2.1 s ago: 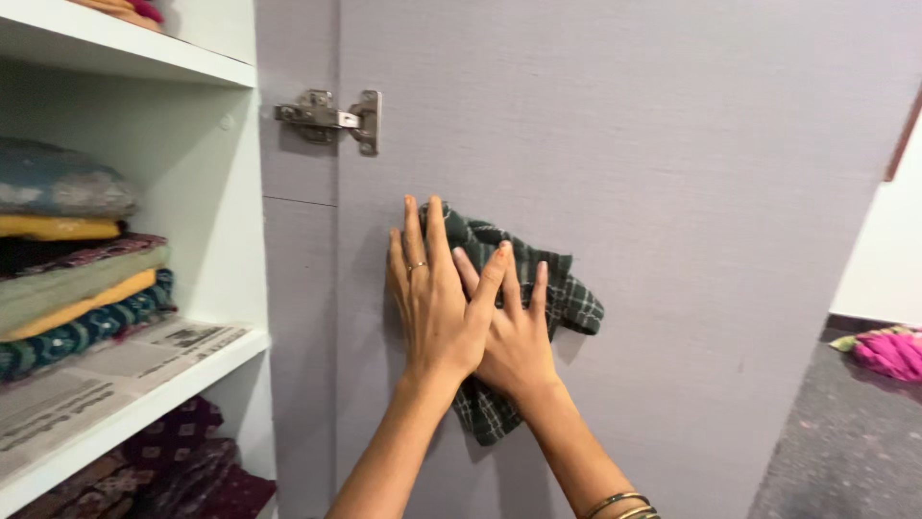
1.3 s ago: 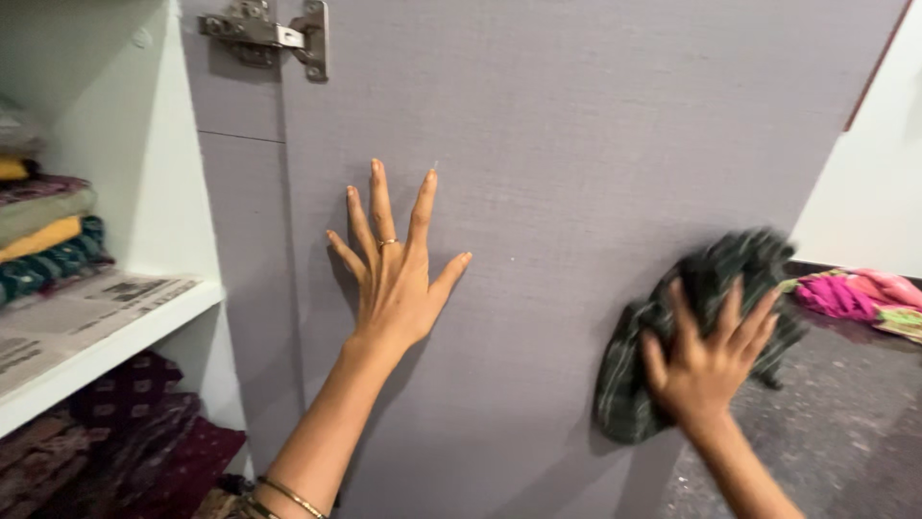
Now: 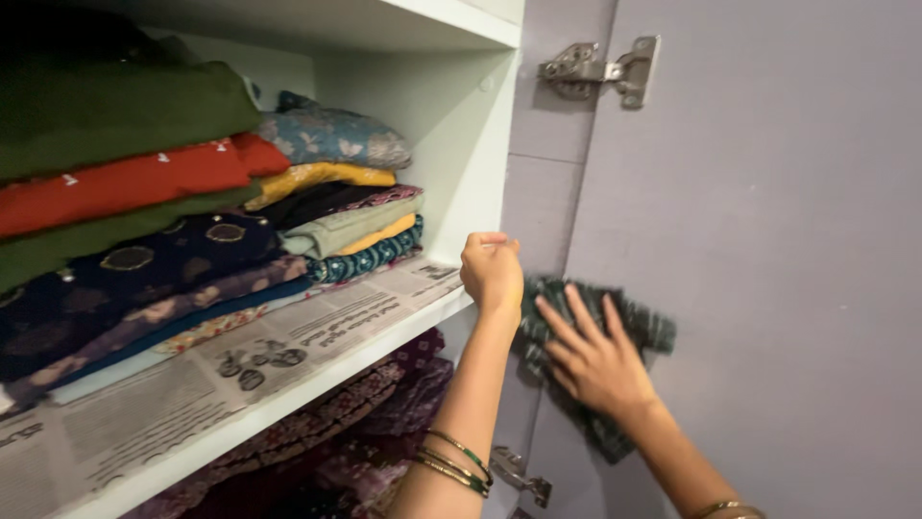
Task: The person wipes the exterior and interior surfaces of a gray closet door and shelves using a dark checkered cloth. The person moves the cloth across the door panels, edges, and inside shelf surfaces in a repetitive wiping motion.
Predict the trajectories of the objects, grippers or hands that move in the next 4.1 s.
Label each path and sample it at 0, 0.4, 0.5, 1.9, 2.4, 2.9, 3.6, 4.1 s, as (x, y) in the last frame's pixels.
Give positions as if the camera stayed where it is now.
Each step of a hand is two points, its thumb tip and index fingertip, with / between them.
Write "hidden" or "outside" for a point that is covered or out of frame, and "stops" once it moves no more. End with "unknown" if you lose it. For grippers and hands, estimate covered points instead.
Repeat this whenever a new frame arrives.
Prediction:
dark green checkered cloth: (594, 353) (563, 340) (551, 384) (618, 422) (715, 350) outside outside outside
left hand: (514, 245)/(504, 243) (498, 245)/(482, 260) (498, 240)/(486, 260) (544, 237)/(543, 266) (589, 244)/(584, 270) (648, 262)/(635, 288) (818, 357)/(788, 368) outside/(895, 429)
right hand: (550, 365)/(553, 338) (535, 363)/(525, 335) (533, 397)/(516, 368) (595, 443)/(591, 416) (671, 385)/(681, 362) (822, 315)/(848, 276) outside outside

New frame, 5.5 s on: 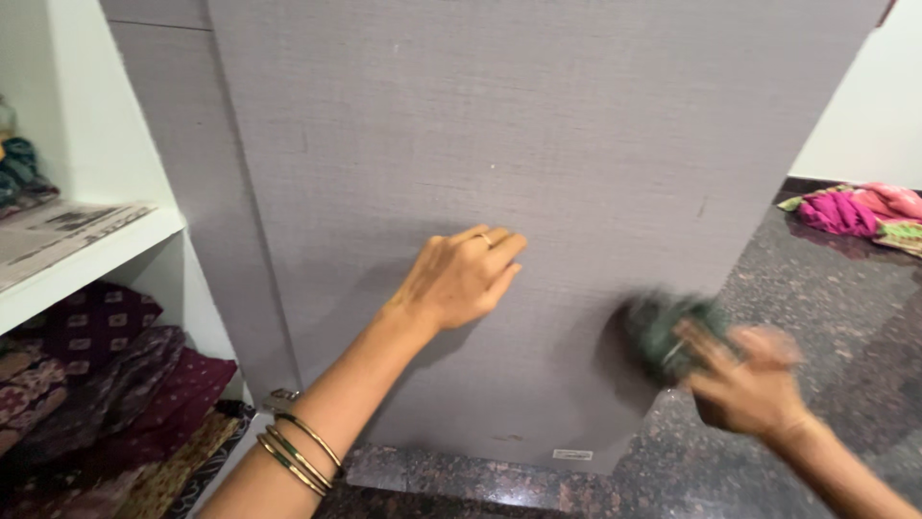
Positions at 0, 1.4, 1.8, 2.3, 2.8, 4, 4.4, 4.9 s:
dark green checkered cloth: (680, 343) (463, 249) (347, 256) (237, 172) (262, 285) (266, 222) (330, 353) (314, 213)
left hand: (514, 264)/(514, 248) (145, 190)/(171, 227) (162, 212)/(193, 243) (135, 274)/(173, 299) (180, 290)/(221, 329) (145, 272)/(160, 284) (152, 251)/(206, 290) (140, 202)/(211, 251)
right hand: (721, 375)/(686, 370) (416, 295)/(435, 268) (333, 281)/(257, 290) (191, 209)/(159, 169) (259, 299)/(235, 286) (250, 261)/(223, 238) (323, 372)/(292, 362) (313, 244)/(237, 210)

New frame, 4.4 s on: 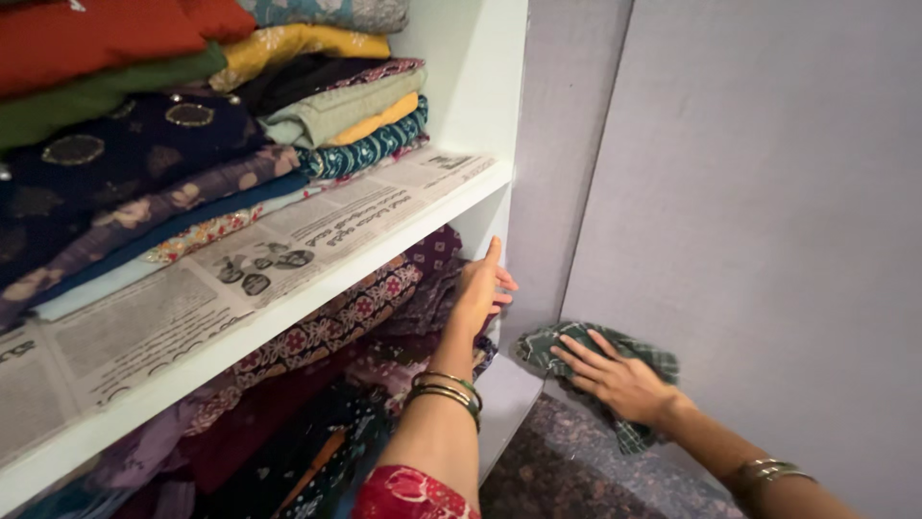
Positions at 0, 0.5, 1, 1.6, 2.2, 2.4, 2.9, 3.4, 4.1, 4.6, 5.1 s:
dark green checkered cloth: (605, 372) (661, 243) (799, 213) (870, 337) outside outside outside outside outside (649, 365) (602, 232)
left hand: (494, 238)/(510, 279) (510, 199)/(535, 249) (559, 150)/(561, 207) (767, 241)/(727, 246) (813, 335)/(828, 293) (823, 376)/(883, 341) (829, 467)/outside (834, 474)/outside (584, 344)/(609, 273) (481, 276)/(462, 249) (459, 301)/(458, 279)
right hand: (595, 386)/(566, 365) (642, 270)/(594, 224) (718, 247)/(718, 180) (813, 358)/(777, 297) (863, 481)/(820, 413) outside outside outside outside/(739, 503) (631, 400)/(605, 369) (560, 259)/(555, 203)

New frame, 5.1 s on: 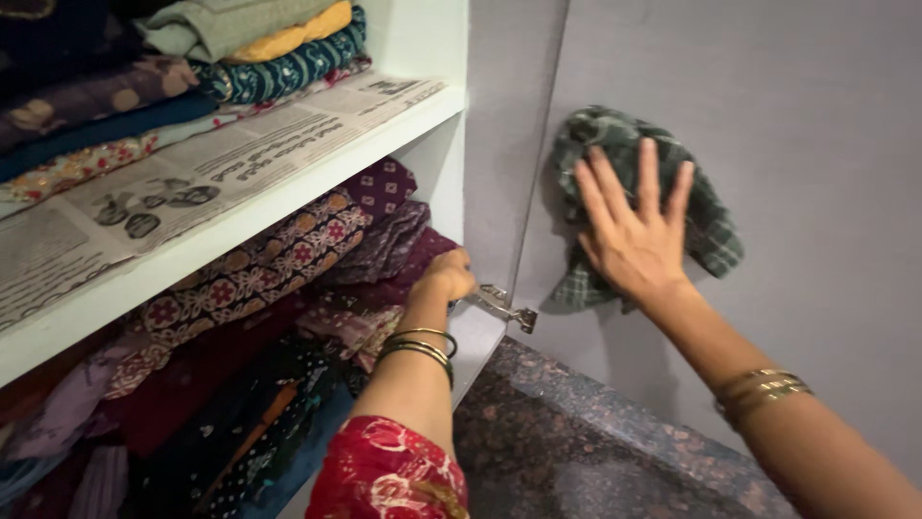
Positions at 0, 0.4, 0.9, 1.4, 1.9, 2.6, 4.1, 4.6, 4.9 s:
dark green checkered cloth: (641, 202) (561, 319) (567, 304) (627, 277) (618, 352) (699, 435) outside outside (782, 518)
left hand: (470, 287)/(466, 263) (453, 291)/(466, 261) (488, 285)/(492, 267) (494, 306)/(504, 290) (502, 319)/(504, 301) (546, 332)/(557, 308) (747, 409)/(818, 408) (746, 413)/(821, 400) (731, 407)/(806, 397)
right hand: (589, 235)/(586, 171) (550, 341)/(513, 312) (570, 338)/(524, 304) (591, 305)/(573, 257) (628, 399)/(581, 361) (710, 463)/(651, 446) outside/(891, 511) outside outside

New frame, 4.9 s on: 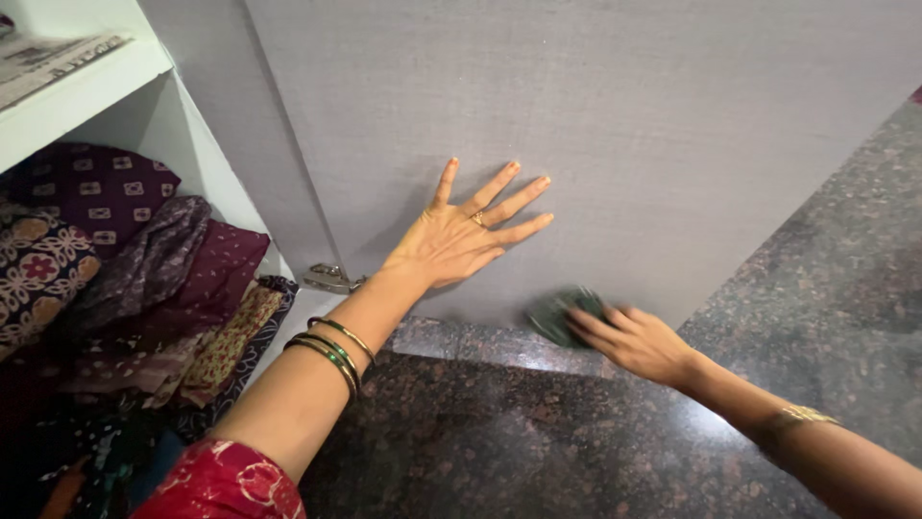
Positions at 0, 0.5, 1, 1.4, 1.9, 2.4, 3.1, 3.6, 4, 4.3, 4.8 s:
dark green checkered cloth: (573, 317) (534, 333) (773, 237) (608, 367) (380, 239) (408, 245) (695, 309) (654, 318) (622, 359) (455, 241) (257, 245)
left hand: (504, 250)/(550, 219) (516, 260)/(554, 214) (515, 253)/(553, 208) (492, 258)/(534, 210) (371, 162)/(381, 119) (317, 189)/(321, 164) (395, 262)/(403, 231) (440, 266)/(441, 240) (380, 246)/(377, 218) (326, 221)/(330, 170) (250, 188)/(244, 176)
right hand: (614, 346)/(578, 325) (575, 370)/(527, 343) (776, 266)/(810, 207) (605, 351)/(618, 332) (406, 250)/(379, 218) (397, 273)/(369, 261) (660, 320)/(656, 309) (664, 316)/(679, 267) (608, 341)/(592, 322) (468, 220)/(450, 203) (248, 226)/(251, 160)

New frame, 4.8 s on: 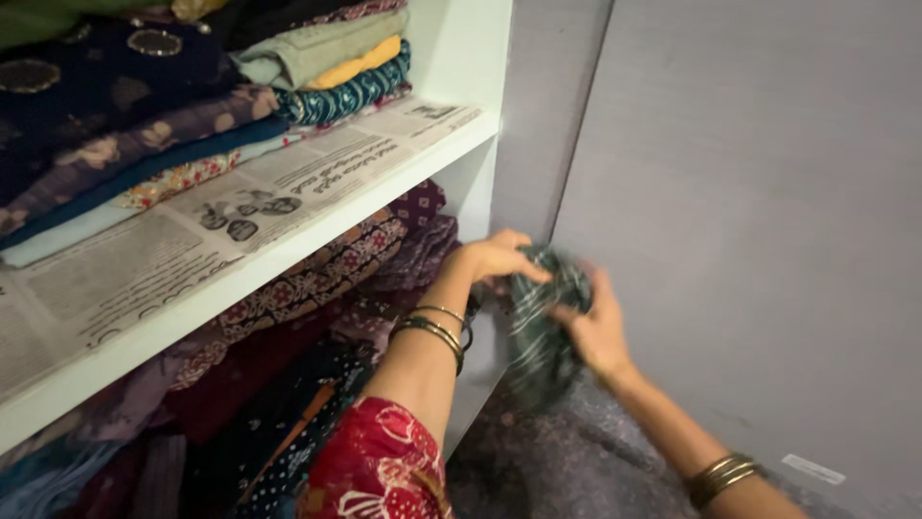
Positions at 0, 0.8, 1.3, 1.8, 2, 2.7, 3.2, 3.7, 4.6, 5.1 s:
dark green checkered cloth: (545, 320) (524, 310) (512, 295) (464, 347) (499, 310) (502, 327) (457, 434) (409, 423) outside outside
left hand: (544, 278)/(535, 268) (484, 323)/(492, 310) (477, 337)/(485, 315) (396, 430)/(397, 391) (416, 456)/(394, 420) (421, 478)/(397, 435) (410, 480)/(377, 435) outside outside outside
right hand: (549, 305)/(568, 263) (529, 341)/(510, 313) (520, 325)/(503, 299) (457, 369)/(446, 356) (484, 326)/(475, 302) (492, 345)/(477, 319) (451, 436)/(423, 419) (370, 455)/(362, 412) outside outside

